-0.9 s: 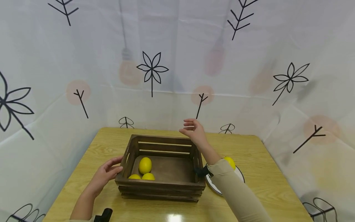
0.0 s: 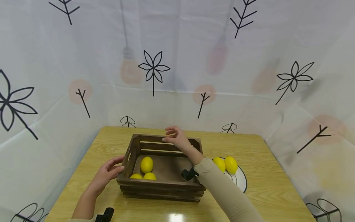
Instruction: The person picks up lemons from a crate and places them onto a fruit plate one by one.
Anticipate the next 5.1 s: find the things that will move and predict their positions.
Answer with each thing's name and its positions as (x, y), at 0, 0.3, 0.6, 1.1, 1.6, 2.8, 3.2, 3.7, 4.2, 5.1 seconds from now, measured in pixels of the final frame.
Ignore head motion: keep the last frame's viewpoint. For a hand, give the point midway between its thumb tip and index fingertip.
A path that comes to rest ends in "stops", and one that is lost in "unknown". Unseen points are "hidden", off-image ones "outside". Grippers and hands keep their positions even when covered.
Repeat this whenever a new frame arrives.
yellow lemon: (146, 165) (146, 165) (146, 165) (146, 165) (146, 164) (149, 161) (145, 151) (146, 138) (161, 132) (187, 134)
right hand: (168, 135) (163, 138) (158, 141) (149, 151) (150, 165) (152, 162) (147, 150) (149, 137) (164, 128) (191, 130)

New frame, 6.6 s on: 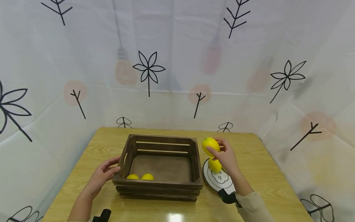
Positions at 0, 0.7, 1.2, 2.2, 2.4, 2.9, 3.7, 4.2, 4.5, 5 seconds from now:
yellow lemon: (211, 147) (215, 162) (215, 169) (213, 175) stops
right hand: (215, 144) (219, 159) (218, 167) (222, 170) (225, 165) (224, 150) (209, 134) (194, 130) (184, 128) (169, 132)

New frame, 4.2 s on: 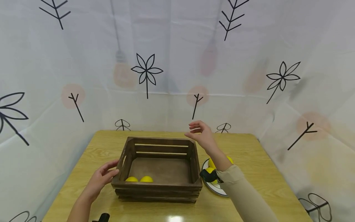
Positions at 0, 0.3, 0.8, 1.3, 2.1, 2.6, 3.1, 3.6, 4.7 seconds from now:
yellow lemon: (146, 179) (146, 179) (146, 179) (146, 179) (146, 179) (145, 179) (157, 170) (144, 149) (157, 143)
right hand: (192, 130) (182, 129) (168, 133) (155, 146) (149, 181) (149, 183) (157, 170) (148, 148) (160, 142)

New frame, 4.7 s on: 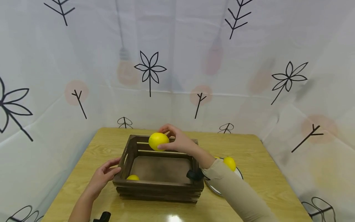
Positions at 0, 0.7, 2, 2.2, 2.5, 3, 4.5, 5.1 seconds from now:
yellow lemon: (159, 142) (180, 144) (215, 157) (219, 160) (223, 166) (230, 175) stops
right hand: (162, 141) (184, 144) (219, 157) (223, 159) (227, 165) (234, 174) (230, 156) (217, 143)

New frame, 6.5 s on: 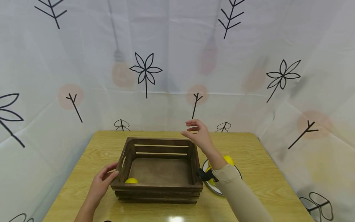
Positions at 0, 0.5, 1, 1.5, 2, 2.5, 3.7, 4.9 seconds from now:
yellow lemon: (131, 181) (131, 181) (131, 181) (131, 181) (131, 181) (130, 180) (136, 147) (179, 136)
right hand: (189, 128) (172, 130) (153, 136) (138, 152) (135, 179) (133, 184) (140, 146) (186, 136)

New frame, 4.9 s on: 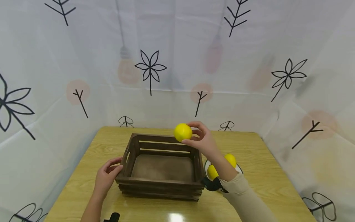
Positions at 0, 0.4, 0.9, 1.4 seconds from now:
yellow lemon: (183, 133) (205, 142) (230, 160) (235, 175)
right hand: (190, 133) (211, 143) (235, 160) (239, 176)

